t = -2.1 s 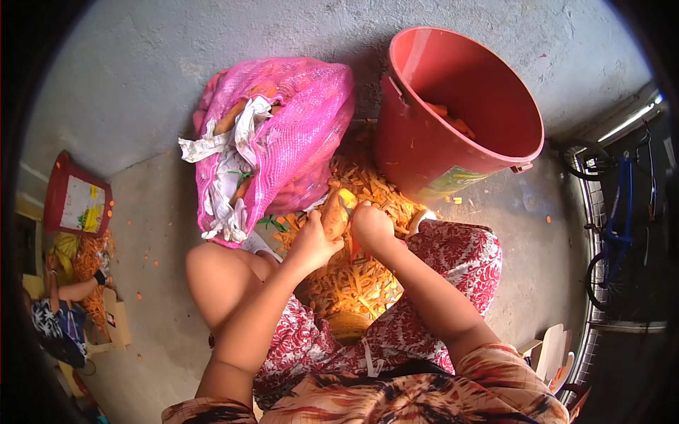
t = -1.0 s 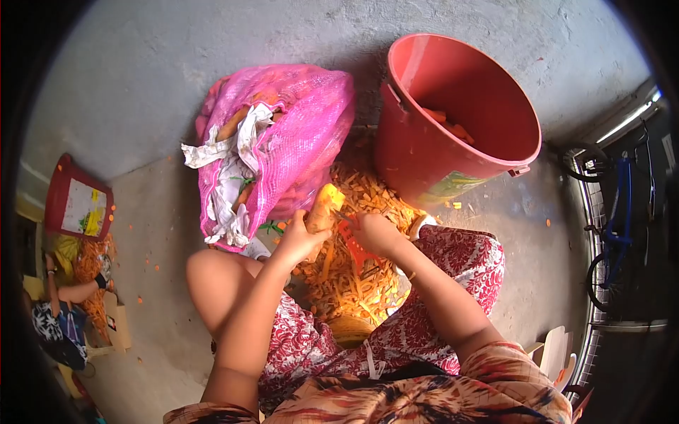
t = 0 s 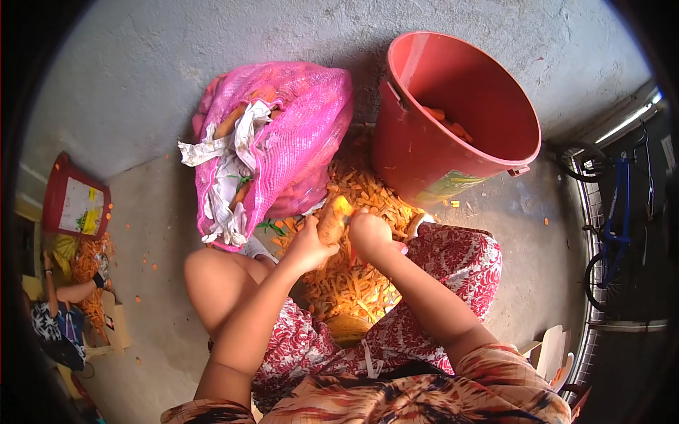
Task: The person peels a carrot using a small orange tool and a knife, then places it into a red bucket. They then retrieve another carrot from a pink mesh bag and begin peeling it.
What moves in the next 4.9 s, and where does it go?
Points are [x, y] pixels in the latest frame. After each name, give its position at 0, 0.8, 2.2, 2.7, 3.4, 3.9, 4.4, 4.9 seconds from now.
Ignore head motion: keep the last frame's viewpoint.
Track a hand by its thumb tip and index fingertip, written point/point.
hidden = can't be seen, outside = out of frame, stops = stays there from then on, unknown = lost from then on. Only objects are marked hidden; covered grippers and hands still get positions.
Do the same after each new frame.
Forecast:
large carrot: [332, 223] [320, 217] [316, 209] [329, 223] [338, 237] [325, 226] [334, 243] [330, 238]
orange plastic peeler: [352, 253] [370, 232] [369, 234] [356, 247] [382, 223] [350, 246] [369, 237] [380, 206]
small knife: [349, 218] [371, 205] [371, 206] [346, 218] [345, 218] [343, 217] [367, 198] [389, 182]
left hand: [339, 251]/[319, 227] [327, 231]/[317, 215] [294, 189]/[337, 199] [320, 200]/[346, 219] [326, 213]/[349, 239] [315, 200]/[339, 222] [326, 218]/[344, 246] [328, 218]/[338, 219]
right hand: [360, 225]/[368, 219] [373, 211]/[378, 210] [372, 207]/[379, 207] [358, 220]/[366, 220] [388, 202]/[394, 204] [355, 221]/[365, 222] [369, 218]/[378, 220] [378, 188]/[373, 189]

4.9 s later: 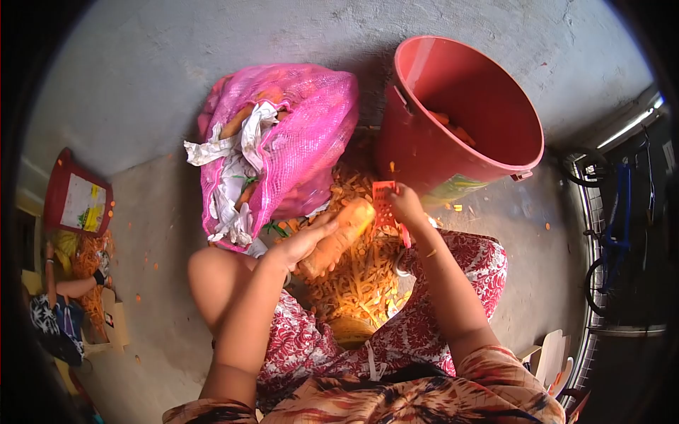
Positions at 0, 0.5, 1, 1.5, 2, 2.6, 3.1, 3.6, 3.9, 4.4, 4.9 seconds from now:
large carrot: [336, 240] [341, 223] [317, 200] [328, 212] [329, 210] [331, 211] [330, 211] [353, 233] [347, 230] [353, 244] [334, 225]
orange plastic peeler: [385, 209] [386, 244] [361, 254] [385, 203] [388, 193] [367, 197] [351, 210] [399, 160] [390, 179] [437, 155] [357, 214]
small knife: [395, 184] [385, 192] [361, 218] [403, 177] [413, 165] [397, 169] [384, 182] [429, 150] [429, 167] [471, 151] [398, 199]
left hand: [335, 220]/[345, 221] [287, 188]/[346, 203] [288, 181]/[317, 181] [311, 193]/[331, 198] [318, 192]/[339, 195] [316, 193]/[344, 196] [325, 200]/[349, 197] [341, 212]/[370, 222] [335, 207]/[363, 223] [339, 222]/[365, 239] [329, 205]/[356, 209]
right hand: [384, 191]/[379, 191] [373, 205]/[362, 205] [352, 228]/[347, 225] [390, 175]/[387, 184] [395, 166]/[391, 172] [379, 166]/[371, 173] [362, 180]/[357, 182] [417, 145]/[409, 148] [410, 158]/[403, 162] [461, 139]/[451, 145] [376, 189]/[376, 188]

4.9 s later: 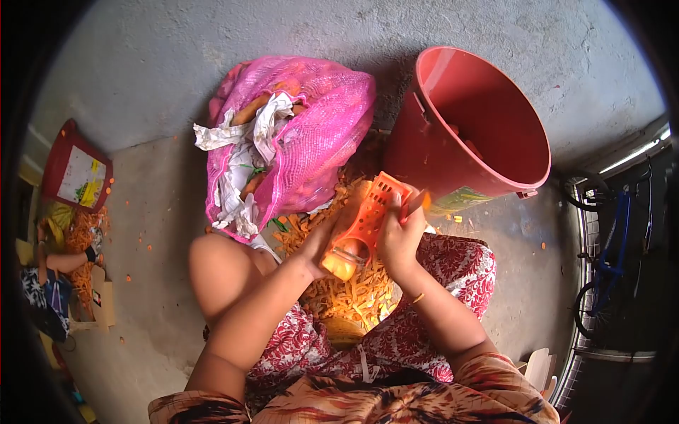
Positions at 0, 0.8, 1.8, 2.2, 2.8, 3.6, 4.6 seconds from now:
large carrot: [344, 225] [340, 257] [349, 246] [349, 234] [354, 239] [338, 252] [334, 237]
orange plastic peeler: [370, 216] [354, 218] [381, 195] [397, 188] [417, 177] [354, 222] [353, 220]
small knife: [413, 206] [385, 213] [410, 194] [436, 182] [451, 168] [388, 206] [390, 205]
left hand: [341, 204]/[368, 211] [345, 214]/[365, 216] [343, 220]/[367, 230] [340, 214]/[365, 224] [344, 219]/[369, 233] [340, 212]/[361, 218] [339, 210]/[359, 213]
right hand: [392, 193]/[391, 192] [373, 198]/[378, 186] [403, 178]/[408, 173] [420, 172]/[420, 168] [444, 162]/[444, 160] [354, 207]/[361, 197] [354, 205]/[364, 195]

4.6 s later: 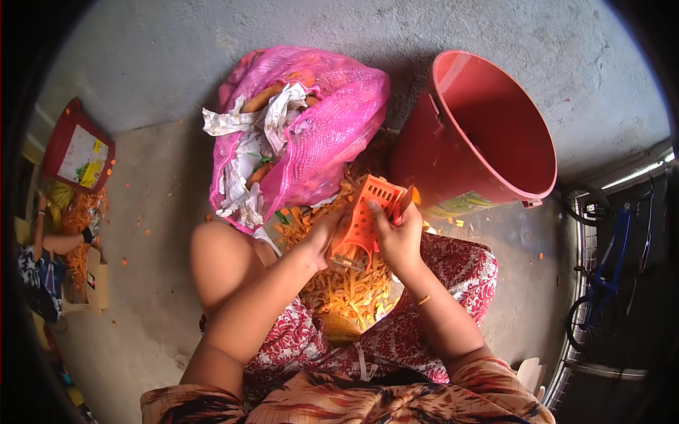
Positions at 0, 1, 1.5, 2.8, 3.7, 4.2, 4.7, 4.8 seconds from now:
large carrot: [343, 233] [343, 236] [356, 228] [344, 227] [355, 234] [341, 236] [351, 225] [348, 221]
orange plastic peeler: [365, 217] [365, 216] [426, 177] [372, 217] [408, 198] [365, 222] [408, 191] [380, 210]
small knife: [403, 205] [400, 206] [469, 175] [417, 204] [454, 188] [404, 214] [449, 190] [423, 204]
right hand: [368, 202]/[378, 193] [366, 201]/[376, 195] [439, 163]/[441, 162] [379, 197]/[383, 189] [418, 182]/[419, 179] [369, 204]/[378, 193] [418, 177]/[420, 173] [387, 191]/[392, 184]

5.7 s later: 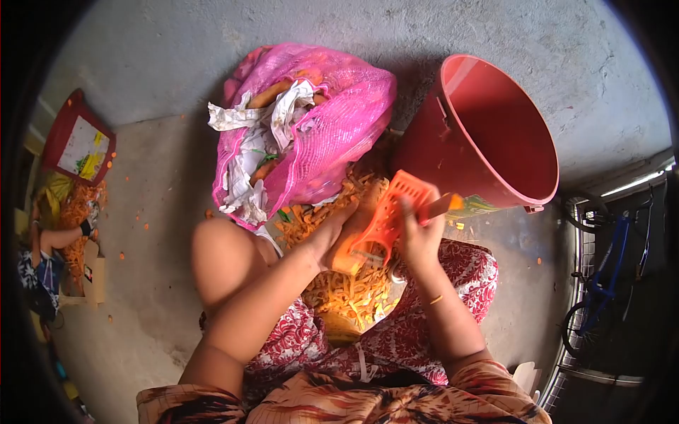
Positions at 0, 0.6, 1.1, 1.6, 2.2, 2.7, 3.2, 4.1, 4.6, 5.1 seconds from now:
large carrot: [356, 226] [368, 240] [349, 212] [367, 236] [357, 233] [362, 239] [353, 229] [363, 233] [361, 236] [354, 213]
orange plastic peeler: [392, 213] [441, 173] [374, 214] [430, 171] [428, 184] [435, 179] [454, 175] [410, 184] [418, 187] [395, 204]
small knife: [435, 209] [478, 167] [416, 207] [465, 171] [460, 192] [475, 185] [494, 178] [452, 183] [463, 194] [441, 192]
left hand: [358, 199]/[384, 208] [364, 215]/[382, 238] [350, 193]/[376, 196] [363, 210]/[380, 226] [357, 207]/[375, 221] [362, 210]/[382, 226] [347, 203]/[370, 218] [361, 204]/[386, 223] [359, 204]/[384, 224] [354, 189]/[374, 191]
right hand: [399, 195]/[404, 189] [464, 156]/[465, 156] [385, 196]/[390, 188] [447, 157]/[449, 160] [447, 173]/[456, 166] [456, 165]/[456, 161] [478, 160]/[475, 163] [426, 166]/[427, 164] [437, 173]/[439, 166] [408, 181]/[408, 177]

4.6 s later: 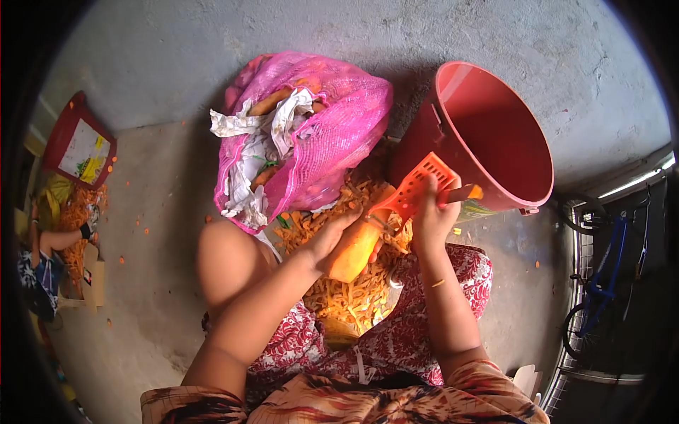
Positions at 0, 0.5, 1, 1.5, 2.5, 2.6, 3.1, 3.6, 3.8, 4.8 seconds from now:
large carrot: [359, 237] [352, 216] [350, 230] [356, 233] [356, 226] [352, 230] [367, 240] [353, 214] [355, 211] [356, 218]
orange plastic peeler: [413, 190] [391, 206] [373, 211] [390, 206] [382, 214] [369, 220] [429, 177] [372, 218] [372, 216] [431, 187]
small knife: [456, 195] [435, 194] [407, 192] [431, 195] [427, 206] [412, 214] [463, 167] [413, 211] [409, 204] [472, 187]
left hand: [357, 207]/[381, 226] [352, 193]/[371, 195] [355, 195]/[379, 208] [361, 208]/[379, 224] [358, 205]/[378, 217] [361, 206]/[379, 212] [361, 215]/[377, 234] [353, 201]/[374, 207] [351, 197]/[372, 202] [342, 197]/[353, 200]
right hand: [431, 176]/[433, 169] [403, 183]/[403, 180] [392, 185]/[396, 184] [400, 184]/[404, 181] [398, 190]/[400, 184] [381, 199]/[387, 195] [449, 164]/[449, 167] [383, 200]/[386, 193] [384, 196]/[388, 195] [456, 171]/[454, 169]

